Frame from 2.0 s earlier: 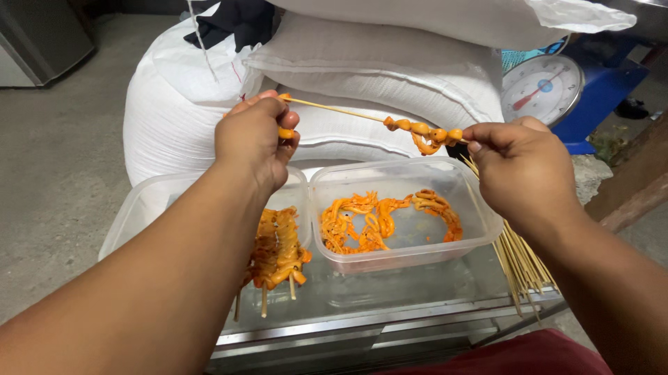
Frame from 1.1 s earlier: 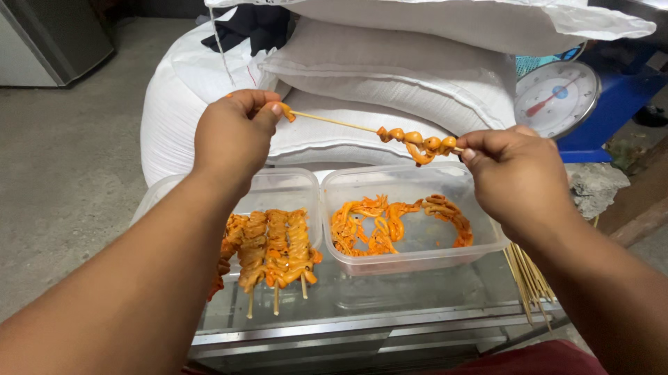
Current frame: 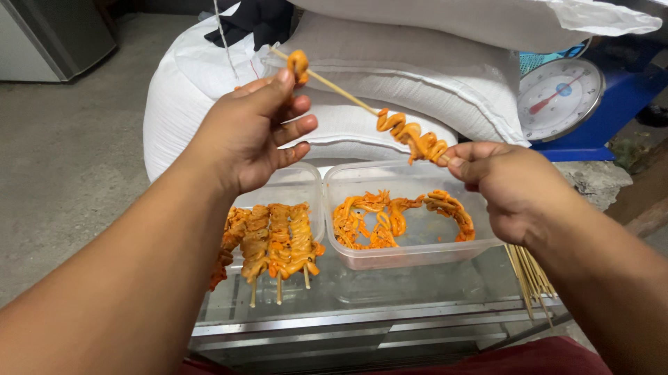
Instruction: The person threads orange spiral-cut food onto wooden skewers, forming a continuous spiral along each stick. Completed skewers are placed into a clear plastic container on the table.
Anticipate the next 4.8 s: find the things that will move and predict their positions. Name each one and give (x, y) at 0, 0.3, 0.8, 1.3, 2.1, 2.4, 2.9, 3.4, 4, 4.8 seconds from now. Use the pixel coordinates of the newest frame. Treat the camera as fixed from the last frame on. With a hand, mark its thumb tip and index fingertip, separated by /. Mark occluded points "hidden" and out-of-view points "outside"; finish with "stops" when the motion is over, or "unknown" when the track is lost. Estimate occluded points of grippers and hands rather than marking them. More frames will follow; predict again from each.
wooden skewer with orange spiral food: (388, 121) (392, 122) (394, 113) (381, 116) (369, 119) (366, 120) (367, 122) (373, 135) (390, 140) (406, 137)
short orange food strip: (297, 67) (294, 81) (290, 98) (290, 93) (338, 99) (351, 110) (353, 112) (357, 127) (382, 132) (397, 129)
left hand: (287, 74)/(299, 86) (266, 88)/(272, 83) (265, 99)/(257, 93) (283, 102)/(282, 86) (330, 80)/(232, 39) (344, 103)/(239, 77) (350, 107)/(248, 75) (345, 111)/(271, 98) (365, 144)/(302, 119) (376, 225)/(393, 227)
right hand: (451, 165)/(443, 158) (458, 152)/(452, 147) (478, 131)/(474, 121) (460, 139)/(456, 134) (435, 172)/(434, 156) (433, 172)/(433, 156) (432, 175)/(432, 162) (447, 179)/(446, 168) (458, 183)/(456, 174) (469, 187)/(464, 183)

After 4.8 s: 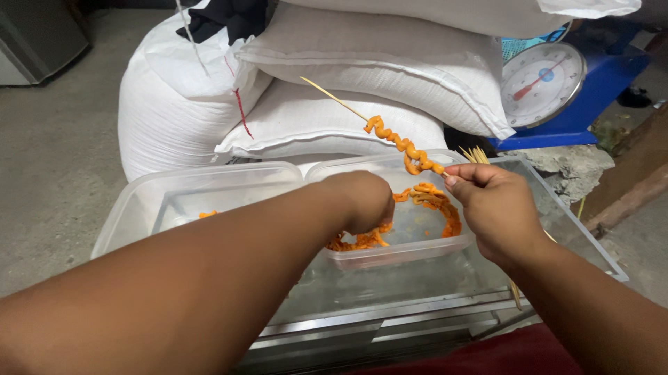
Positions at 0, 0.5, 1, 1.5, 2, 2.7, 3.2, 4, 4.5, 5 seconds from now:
wooden skewer with orange spiral food: (384, 132) (392, 122) (396, 119) (394, 121) (396, 119) (397, 122) (393, 128) (386, 126) (381, 121) (382, 122)
short orange food strip: (375, 125) (383, 115) (388, 111) (385, 113) (388, 112) (388, 116) (384, 123) (371, 125) (363, 119) (367, 120)
thin orange food strip: hidden hidden hidden hidden (383, 195) (361, 181) (331, 166) (282, 112) (293, 108) (277, 98)
thick curled orange food strip: hidden hidden (366, 208) (397, 224) stops
left hand: (358, 223)/(376, 224) (355, 232)/(371, 233) (374, 198)/(375, 188) (357, 244)/(363, 245) (389, 182)/(391, 184) (368, 161)/(372, 167) (331, 137)/(334, 138) (282, 108)/(276, 101) (292, 121)/(289, 97) (264, 95)/(246, 57)
right hand: (449, 180)/(443, 176) (453, 177)/(448, 173) (456, 175)/(451, 171) (453, 175)/(449, 173) (455, 174)/(452, 170) (455, 176)/(452, 172) (458, 173)/(453, 172) (477, 143)/(472, 136) (467, 141)/(463, 134) (471, 142)/(462, 140)

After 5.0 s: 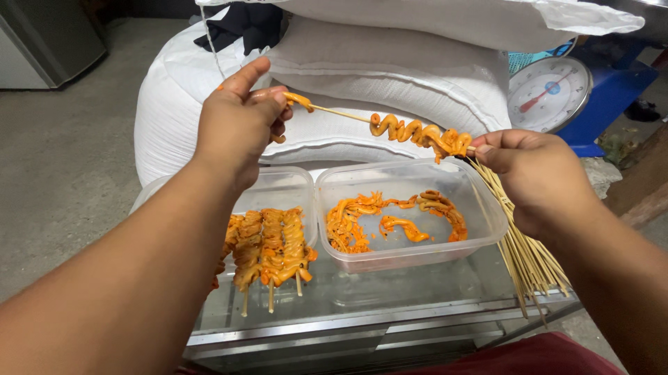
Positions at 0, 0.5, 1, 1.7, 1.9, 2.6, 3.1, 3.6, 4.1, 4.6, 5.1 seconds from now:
wooden skewer with orange spiral food: (395, 127) (387, 128) (382, 131) (394, 130) (392, 130) (390, 126) (389, 136) (383, 142) (372, 140) (380, 139) (384, 132)
short orange food strip: (380, 125) (375, 124) (368, 126) (384, 127) (382, 129) (373, 126) (378, 135) (375, 138) (361, 135) (371, 136) (373, 131)
thin orange food strip: (294, 102) (285, 107) (291, 105) (305, 113) (303, 114) (302, 120) (303, 124) (297, 111) (303, 102) (306, 113) (302, 122)
left hand: (283, 98)/(266, 63) (276, 89)/(247, 58) (285, 89)/(250, 61) (284, 118)/(287, 117) (281, 115)/(280, 114) (287, 121)/(285, 112) (287, 115)/(290, 117) (276, 93)/(292, 96) (295, 84)/(308, 92) (290, 119)/(294, 119) (270, 125)/(273, 113)
right hand: (482, 149)/(473, 147) (475, 159)/(466, 156) (460, 163)/(456, 166) (482, 163)/(476, 158) (478, 154)/(469, 152) (478, 140)/(478, 134) (475, 155)/(468, 154) (466, 176)/(465, 176) (449, 182)/(443, 183) (462, 170)/(460, 172) (470, 149)/(462, 147)

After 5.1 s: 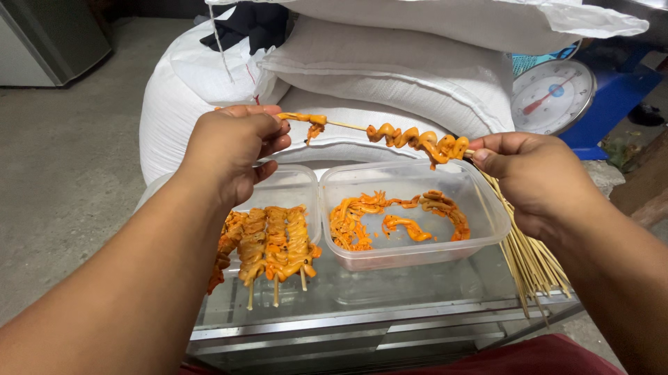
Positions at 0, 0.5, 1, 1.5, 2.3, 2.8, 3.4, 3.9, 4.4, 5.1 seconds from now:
wooden skewer with orange spiral food: (388, 133) (384, 132) (382, 132) (375, 132) (369, 135) (366, 131) (365, 131) (367, 133) (369, 133) (360, 135)
short orange food strip: (377, 132) (372, 132) (370, 132) (360, 129) (353, 128) (350, 123) (350, 124) hidden hidden hidden
thin orange food strip: (307, 122) (303, 121) (302, 124) (298, 116) (298, 103) (321, 109) (326, 110) (330, 118) (328, 113) (327, 109)
left hand: (275, 125)/(278, 113) (270, 122)/(275, 111) (276, 123)/(277, 114) (279, 114)/(281, 99) (282, 82)/(294, 90) (310, 93)/(315, 105) (338, 106)/(330, 107) (306, 96)/(320, 112) (363, 124)/(365, 130) (409, 168)/(363, 143)
right hand: (474, 151)/(466, 149) (472, 146)/(465, 146) (471, 147)/(463, 145) (460, 157)/(453, 151) (449, 178)/(450, 165) (448, 174)/(447, 165) (444, 175)/(445, 165) (450, 174)/(452, 165) (445, 178)/(447, 167) (422, 192)/(425, 190)

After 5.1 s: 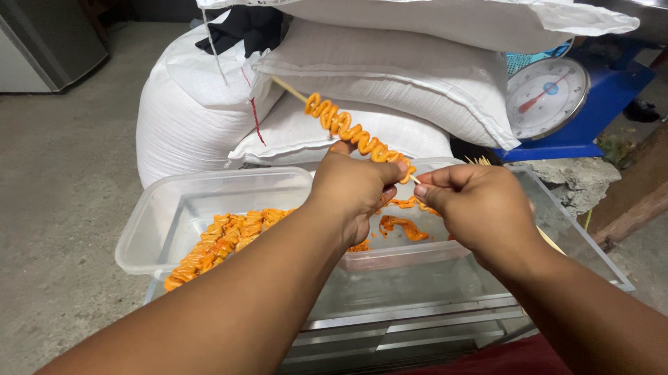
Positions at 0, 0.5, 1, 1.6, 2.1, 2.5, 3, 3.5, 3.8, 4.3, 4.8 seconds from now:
wooden skewer with orange spiral food: (355, 135) (354, 150) (373, 146) (368, 141) (374, 125) (371, 121) (365, 117) (364, 124) (360, 131) (357, 136) (357, 136)
thin orange food strip: (322, 109) (326, 124) (358, 111) (344, 106) (354, 86) (349, 83) (341, 80) (339, 86) (335, 94) (330, 101) (329, 101)
left hand: (403, 168)/(358, 143) (395, 182)/(379, 169) (398, 177)/(394, 173) (372, 157)/(371, 153) (399, 167)/(387, 167) (399, 173)/(351, 144) (392, 154)/(334, 123) (385, 149)/(320, 122) (379, 149)/(320, 124) (371, 143)/(306, 124) (361, 137)/(288, 116)
right hand: (417, 191)/(421, 189) (415, 211)/(409, 210) (410, 221)/(404, 227) (420, 208)/(414, 211) (418, 195)/(413, 201) (416, 191)/(414, 200) (416, 193)/(411, 199) (415, 197)/(408, 202) (415, 201)/(409, 206) (418, 204)/(409, 207) (419, 206)/(409, 209)

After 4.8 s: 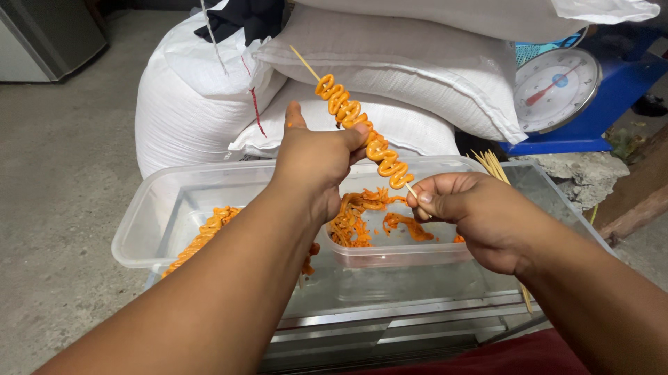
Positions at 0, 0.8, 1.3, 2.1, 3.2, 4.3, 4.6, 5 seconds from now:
wooden skewer with orange spiral food: (359, 128) (361, 127) (361, 133) (364, 138) (414, 118) (416, 123) (408, 125) (391, 124)
thin orange food strip: (331, 92) (330, 87) (329, 94) (331, 100) (395, 86) (397, 92) (388, 93) (370, 96)
thick curled orange food strip: (409, 225) (409, 225) (409, 225) (409, 225) (409, 225) (407, 203) (401, 182) (404, 169)
left hand: (363, 130)/(289, 107) (352, 110)/(272, 95) (342, 109)/(264, 83) (332, 101)/(255, 71) (373, 192)/(379, 184) (380, 219)/(380, 223) (399, 197)/(400, 202) (412, 186)/(419, 185)
right hand: (421, 201)/(411, 203) (424, 200)/(415, 205) (426, 206)/(417, 210) (433, 210)/(424, 214) (454, 195)/(447, 193) (450, 195)/(445, 196) (443, 191)/(436, 194) (427, 183)/(421, 185)

